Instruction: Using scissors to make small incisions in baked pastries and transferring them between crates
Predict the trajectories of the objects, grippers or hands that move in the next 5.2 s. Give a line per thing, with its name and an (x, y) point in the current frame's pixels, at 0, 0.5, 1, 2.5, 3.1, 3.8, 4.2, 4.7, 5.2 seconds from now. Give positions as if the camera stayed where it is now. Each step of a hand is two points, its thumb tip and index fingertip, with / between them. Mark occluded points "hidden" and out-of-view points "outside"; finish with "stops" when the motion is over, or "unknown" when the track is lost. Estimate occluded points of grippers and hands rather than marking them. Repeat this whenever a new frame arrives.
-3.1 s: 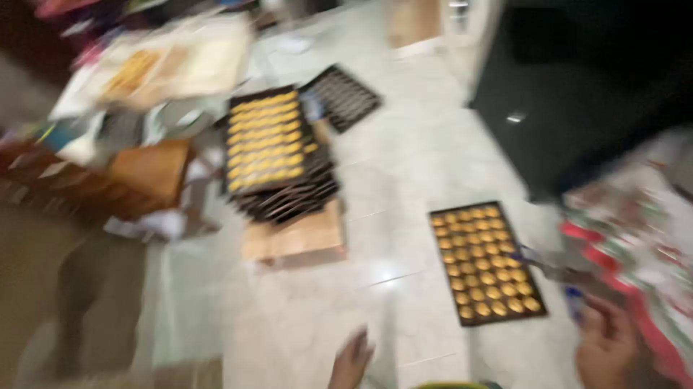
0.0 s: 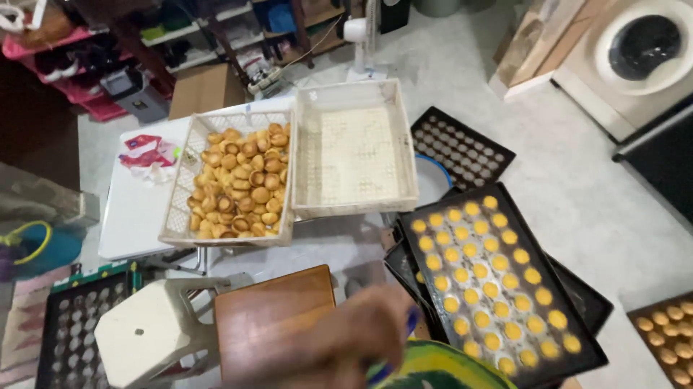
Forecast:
blue-handled scissors: (396, 344) (353, 188) (389, 217) (313, 203) (211, 235) (247, 228) (250, 228) (273, 243) (367, 216)
round golden pastry: hidden hidden hidden (202, 191) (208, 198) (238, 198) (244, 203) (238, 176) (326, 138)
left hand: (390, 361)/(395, 344) (347, 161)/(360, 165) (334, 162)/(329, 154) (213, 212)/(209, 199) (204, 192)/(204, 185) (233, 191)/(235, 187) (241, 197)/(243, 193) (243, 172)/(239, 166) (307, 187)/(295, 158)

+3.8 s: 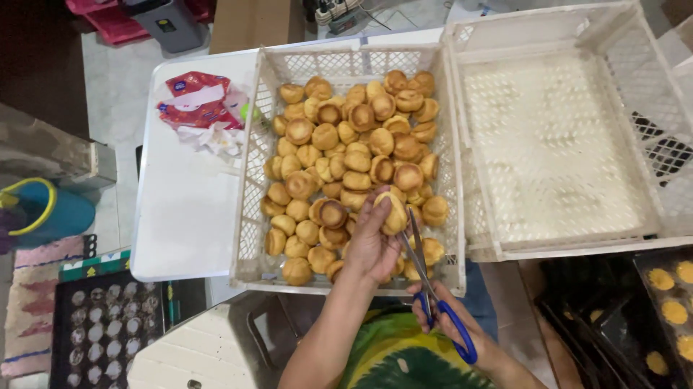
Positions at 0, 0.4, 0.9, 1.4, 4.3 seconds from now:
blue-handled scissors: (427, 283) (434, 284) (487, 323) (648, 280) hidden
mostly empty white plastic crate: (565, 135) (565, 135) (565, 135) (569, 138) (359, 196)
round golden pastry: (391, 213) (400, 225) (381, 169) (306, 157) (306, 157)
left hand: (388, 202)/(385, 192) (403, 215)/(398, 205) (405, 166)/(387, 151) (496, 198)/(478, 144) (247, 233)/(234, 199)
right hand: (439, 310)/(409, 291) (446, 305)/(415, 291) (502, 324)/(459, 300) (638, 281)/(624, 268) unknown

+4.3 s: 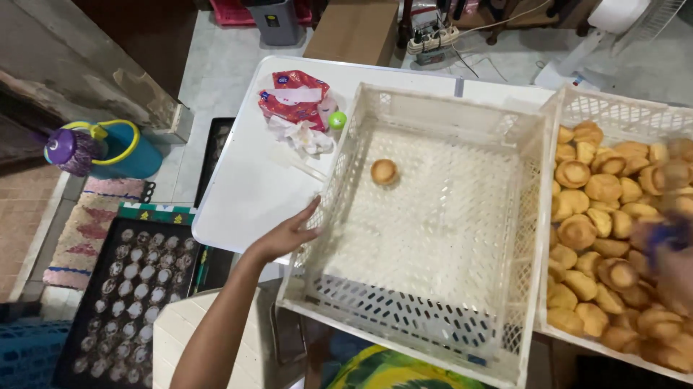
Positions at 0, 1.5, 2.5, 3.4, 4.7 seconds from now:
blue-handled scissors: hidden (596, 282) (524, 265) (518, 269) (448, 257)
mostly empty white plastic crate: (422, 221) (430, 220) (429, 223) (432, 173) (383, 174)
red plastic packet: (295, 99) (295, 99) (295, 99) (295, 99) (156, 156)
green-capped small bottle with crumpled tissue: (321, 130) (311, 133) (207, 368) (192, 368) (192, 368)
translucent white spatula: (297, 163) (297, 163) (297, 163) (297, 163) (118, 163)
left hand: (314, 223)/(310, 188) (316, 144)/(298, 120) (249, 358)/(228, 366) (283, 201)/(294, 184) (110, 190)/(105, 188)

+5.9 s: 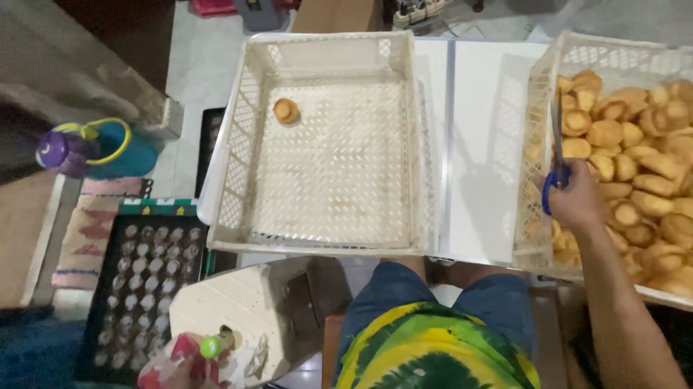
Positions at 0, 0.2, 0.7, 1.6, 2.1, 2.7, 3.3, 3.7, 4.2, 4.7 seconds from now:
blue-handled scissors: (558, 160) (540, 169) (452, 185) (669, 206) (625, 187) (544, 264) (530, 272) (526, 270) (530, 264) (511, 276)
white crate full of pastries: (623, 173) (568, 168) (543, 176) (536, 180) (516, 159) (544, 154) stops
round golden pastry: hidden hidden hidden (487, 183) (476, 167) (504, 171) (480, 172) (486, 178) (516, 204) (480, 178)
red plastic packet: (177, 365) (180, 377) (192, 355) stops
translucent white spatula: outside outside (184, 296) hidden hidden hidden hidden hidden hidden hidden
left hand: (221, 374)/(213, 362) (194, 351)/(199, 361) (197, 301)/(190, 309) (401, 260)/(393, 237) (470, 192)/(465, 162) (481, 183)/(485, 151) (472, 167)/(464, 161) (483, 174)/(476, 161) (518, 204)/(507, 191) (493, 195)/(473, 163)
right hand: (536, 175)/(556, 170) (539, 184)/(541, 162) (452, 205)/(455, 187) (667, 227)/(681, 210) (623, 209)/(635, 188) (530, 281)/(525, 261) (549, 296)/(499, 279) (546, 299)/(497, 279) (542, 282)/(506, 267) (510, 294)/(493, 289)

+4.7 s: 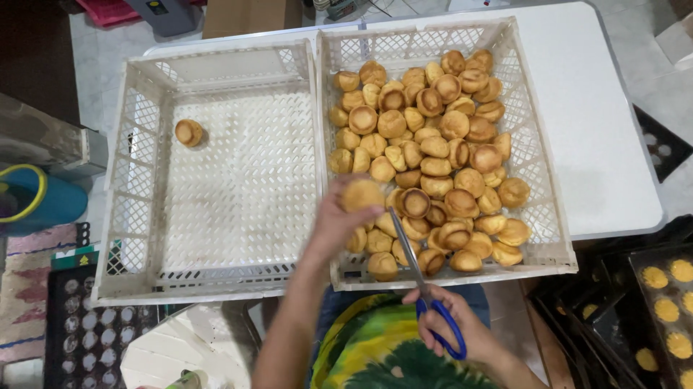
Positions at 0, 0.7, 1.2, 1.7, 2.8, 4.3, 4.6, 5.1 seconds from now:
blue-handled scissors: (422, 287) (439, 280) (421, 279) (416, 280) (430, 276) (423, 290) (423, 289) (431, 281)
round golden pastry: (363, 198) (297, 124) stops
round golden pastry: hidden hidden (374, 186) (379, 195) (281, 112) stops
round golden pastry: hidden hidden (340, 162) (340, 162) (340, 162) (384, 194) (389, 199) (411, 223)
left hand: (383, 212)/(366, 176) (356, 159)/(363, 151) (379, 179)/(369, 163) (383, 186)/(374, 170) (338, 143)/(326, 132) (378, 180)/(383, 173) (383, 183)/(388, 175) (411, 213)/(414, 202)
right hand: (420, 307)/(406, 302) (440, 305)/(419, 300) (428, 314)/(398, 283) (423, 310)/(394, 287) (439, 297)/(409, 296) (434, 325)/(401, 298) (434, 318)/(401, 297) (439, 302)/(407, 290)

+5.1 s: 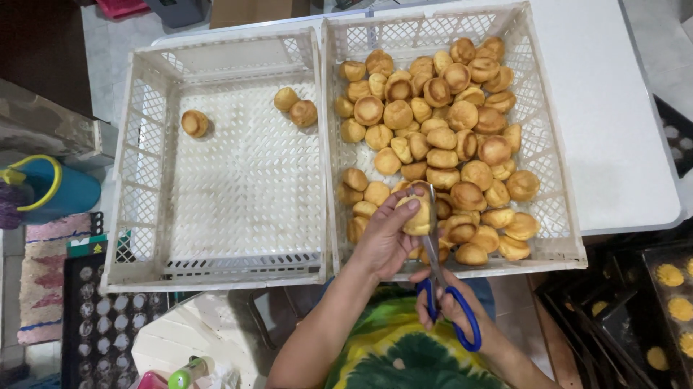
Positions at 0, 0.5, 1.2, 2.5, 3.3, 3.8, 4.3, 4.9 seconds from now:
blue-handled scissors: (436, 272) (453, 270) (439, 273) (430, 273) (431, 281) (430, 285) (448, 269) (439, 280)
round golden pastry: (416, 214) (262, 129) stops
round golden pastry: (354, 179) (354, 179) (398, 168) (404, 207) (392, 202) (385, 213) (252, 164) (252, 164)
round golden pastry: (387, 161) (387, 161) (387, 161) (387, 161) (387, 161) (387, 161) (387, 161) (381, 185)
left hand: (417, 204)/(420, 192) (328, 145)/(272, 121) (416, 180)/(394, 153) (418, 213)/(403, 190) (409, 217)/(398, 187) (398, 242)/(403, 202) (360, 215)/(387, 177) (373, 180)/(375, 161)
right hand: (444, 294)/(412, 281) (460, 283)/(430, 282) (445, 301)/(415, 278) (440, 295)/(406, 281) (431, 306)/(413, 300) (438, 307)/(410, 303) (458, 289)/(426, 286) (445, 313)/(415, 289)

